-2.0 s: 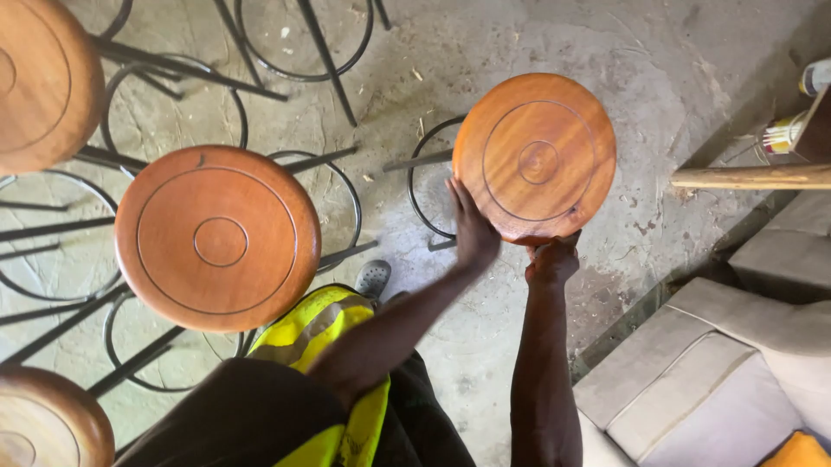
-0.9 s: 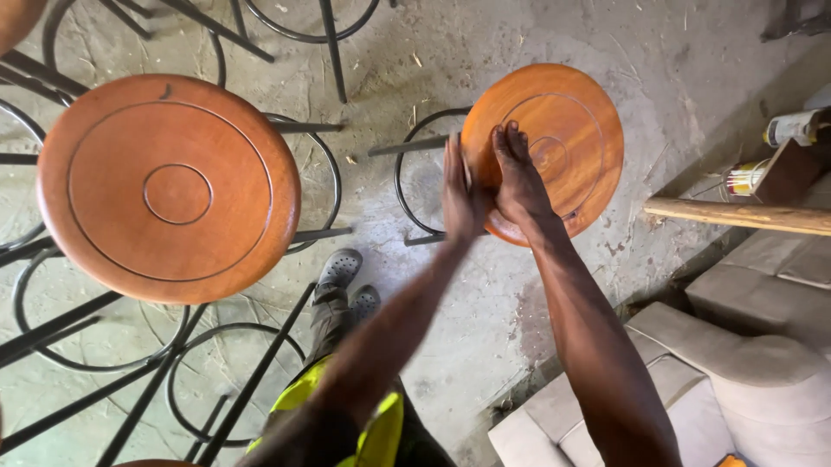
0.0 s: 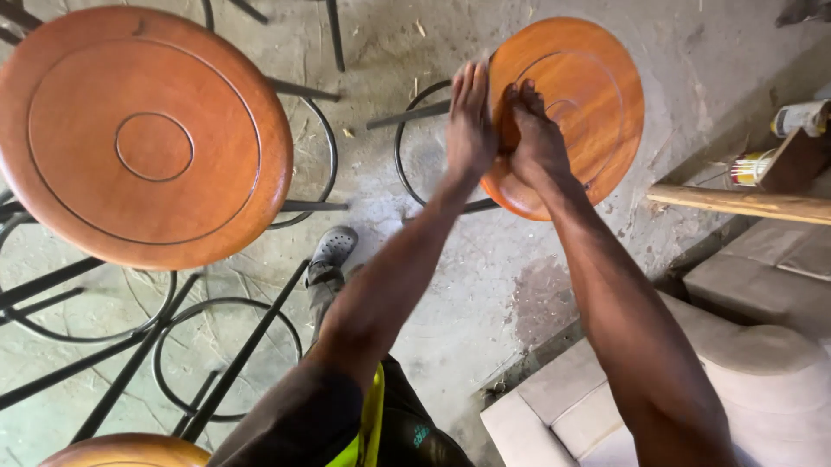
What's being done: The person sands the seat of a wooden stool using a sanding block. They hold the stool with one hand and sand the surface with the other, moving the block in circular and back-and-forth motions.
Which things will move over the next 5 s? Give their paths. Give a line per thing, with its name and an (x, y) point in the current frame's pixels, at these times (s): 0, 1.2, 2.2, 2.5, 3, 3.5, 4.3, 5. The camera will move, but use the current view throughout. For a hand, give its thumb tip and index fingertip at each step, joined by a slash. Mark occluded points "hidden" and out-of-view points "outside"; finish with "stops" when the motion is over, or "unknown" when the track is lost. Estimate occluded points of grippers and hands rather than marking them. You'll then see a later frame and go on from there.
grey sanding block: (478, 67) (486, 212) (560, 262) (550, 228) (502, 207) (415, 197) (479, 295) (321, 217)
left hand: (486, 108)/(481, 77) (479, 228)/(486, 226) (473, 184)/(469, 189) (541, 107)/(505, 57) (550, 96)/(513, 46) (521, 81)/(482, 32) (284, 320)/(277, 343) (84, 297)/(84, 300)
right hand: (515, 136)/(513, 86) (504, 156)/(517, 93) (541, 248)/(549, 261) (553, 234)/(534, 234) (519, 216)/(522, 209) (393, 211)/(402, 201) (493, 283)/(469, 276) (308, 210)/(321, 205)

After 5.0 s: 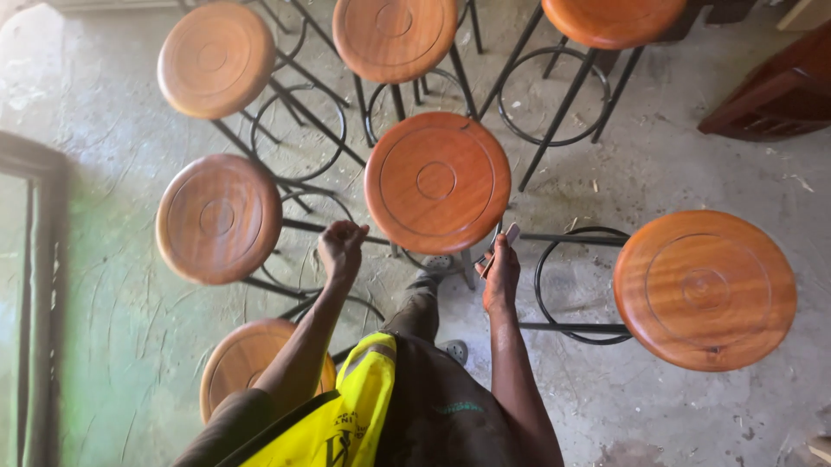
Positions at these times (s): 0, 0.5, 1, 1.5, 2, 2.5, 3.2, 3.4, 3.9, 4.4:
grey sanding block: (501, 246) (505, 217) (544, 249) (592, 289) (562, 249) (534, 234) (528, 280) (469, 255) (481, 243) (476, 255)
reddish-brown wooden stool with black legs: (436, 182) (437, 185) (502, 203) (516, 229) (486, 216) (482, 210) stops
left hand: (363, 225)/(360, 227) (412, 127)/(403, 144) (513, 179)/(503, 183) (505, 161)/(485, 174) (466, 155)/(444, 165) (453, 165)/(448, 149) (464, 219)/(469, 188) (466, 217)/(470, 190) (460, 211)/(468, 184) (458, 213)/(467, 185)
right hand: (502, 235)/(500, 243) (503, 206)/(496, 210) (447, 138)/(460, 129) (598, 280)/(584, 281) (557, 237)/(546, 252) (512, 225)/(552, 248) (508, 288)/(532, 269) (453, 280)/(470, 247) (463, 260)/(482, 234) (457, 264)/(477, 246)

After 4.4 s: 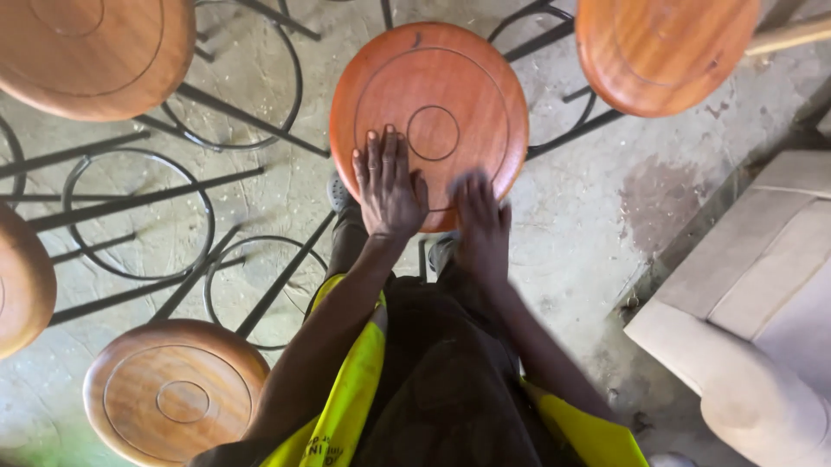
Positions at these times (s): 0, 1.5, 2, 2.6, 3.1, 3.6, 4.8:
grey sanding block: (469, 187) (486, 224) (488, 228) (478, 210) (470, 203) (453, 209) (451, 69)
right hand: (459, 210)/(463, 178) (506, 222)/(497, 224) (485, 243)/(493, 234) (454, 234)/(472, 201) (450, 224)/(460, 187) (440, 228)/(443, 194) (422, 112)/(422, 80)

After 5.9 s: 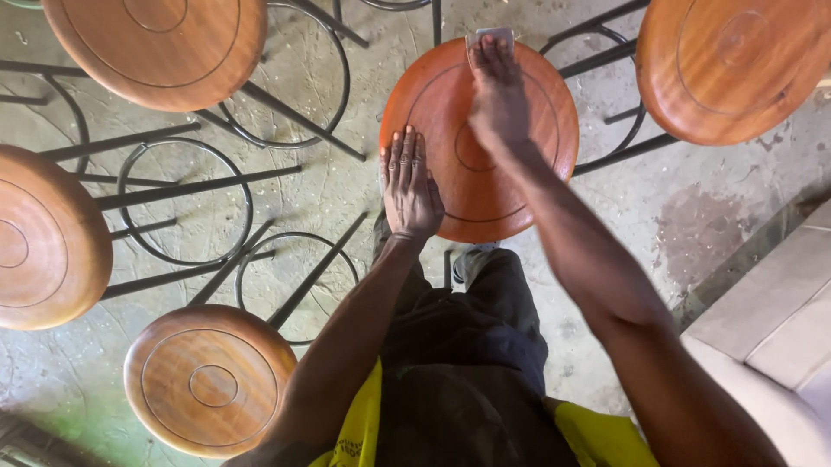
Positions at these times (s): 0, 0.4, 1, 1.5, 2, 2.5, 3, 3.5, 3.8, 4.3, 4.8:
grey sanding block: (491, 47) (454, 45) (393, 86) (389, 77) (473, 28) (409, 61) (478, 108) (540, 151) (575, 174) hidden hidden
right hand: (488, 96)/(466, 49) (455, 98)/(445, 42) (392, 116)/(382, 123) (410, 103)/(378, 85) (467, 74)/(440, 37) (434, 91)/(400, 75) (557, 183)/(553, 185) (522, 55)/(522, 45) (568, 165)/(579, 153) (538, 208)/(537, 205) (489, 253)/(482, 242)

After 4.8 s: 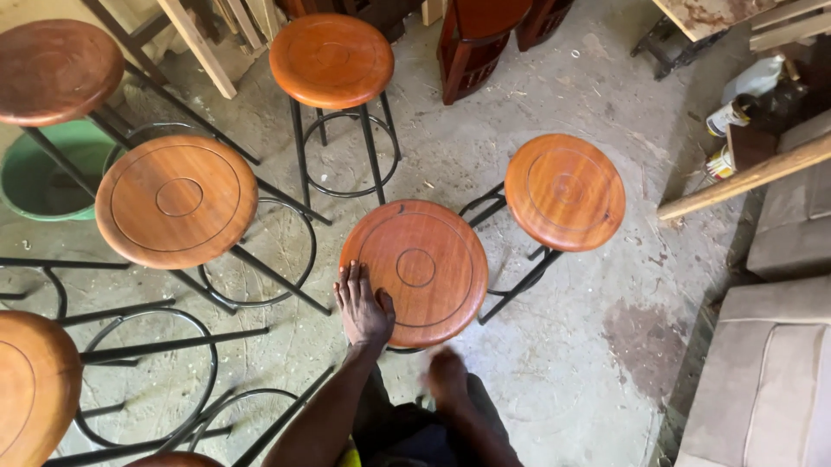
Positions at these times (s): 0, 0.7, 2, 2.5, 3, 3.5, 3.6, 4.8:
grey sanding block: hidden (320, 300) (361, 326) (353, 228) (339, 246) (352, 245) (355, 286) (338, 309)
left hand: (381, 292)/(363, 265) (338, 308)/(324, 279) (370, 321)/(344, 314) (367, 247)/(357, 218) (371, 264)/(348, 241) (386, 272)/(369, 240) (386, 305)/(371, 271) (353, 305)/(338, 295)
right hand: (442, 354)/(435, 347) (405, 269)/(410, 251) (422, 271)/(415, 244) (417, 279)/(417, 245) (417, 278)/(417, 243) (422, 270)/(416, 242) (423, 271)/(415, 244) (364, 281)/(363, 270)

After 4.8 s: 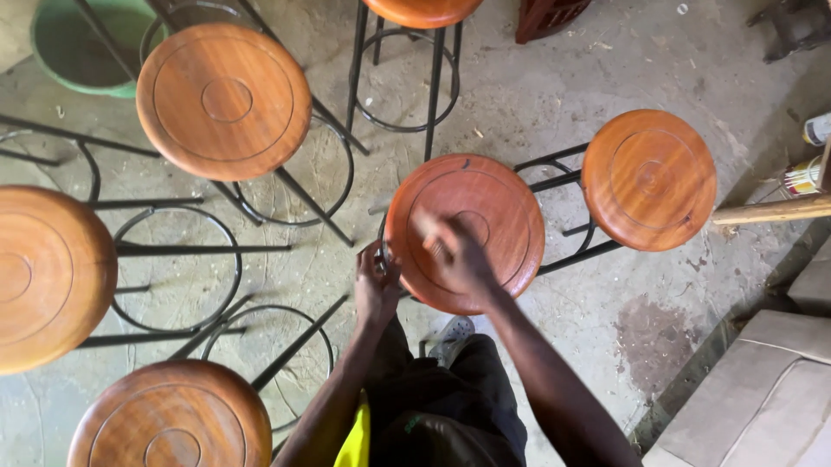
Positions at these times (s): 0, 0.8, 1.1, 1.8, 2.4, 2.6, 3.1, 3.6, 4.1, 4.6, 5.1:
grey sanding block: (383, 259) (420, 192) (385, 233) (408, 185) hidden hidden hidden (487, 326) (461, 328) (534, 227) (511, 224)
left hand: (400, 261)/(385, 244) (370, 244)/(384, 233) (366, 245)/(388, 241) (407, 268)/(400, 278) (414, 241)/(399, 243) (417, 229)/(396, 233) (417, 225)/(398, 229) (416, 230)/(396, 229) (421, 231)/(398, 229) (410, 248)/(387, 221) (414, 237)/(393, 215)
right hand: (423, 242)/(423, 228) (413, 229)/(404, 198) (391, 279)/(380, 258) (413, 204)/(413, 212) (515, 185)/(504, 168) (543, 237)/(539, 217) (536, 260)/(531, 259) (469, 331)/(480, 323) (437, 334)/(454, 328) (503, 267)/(501, 236) (501, 256)/(493, 224)

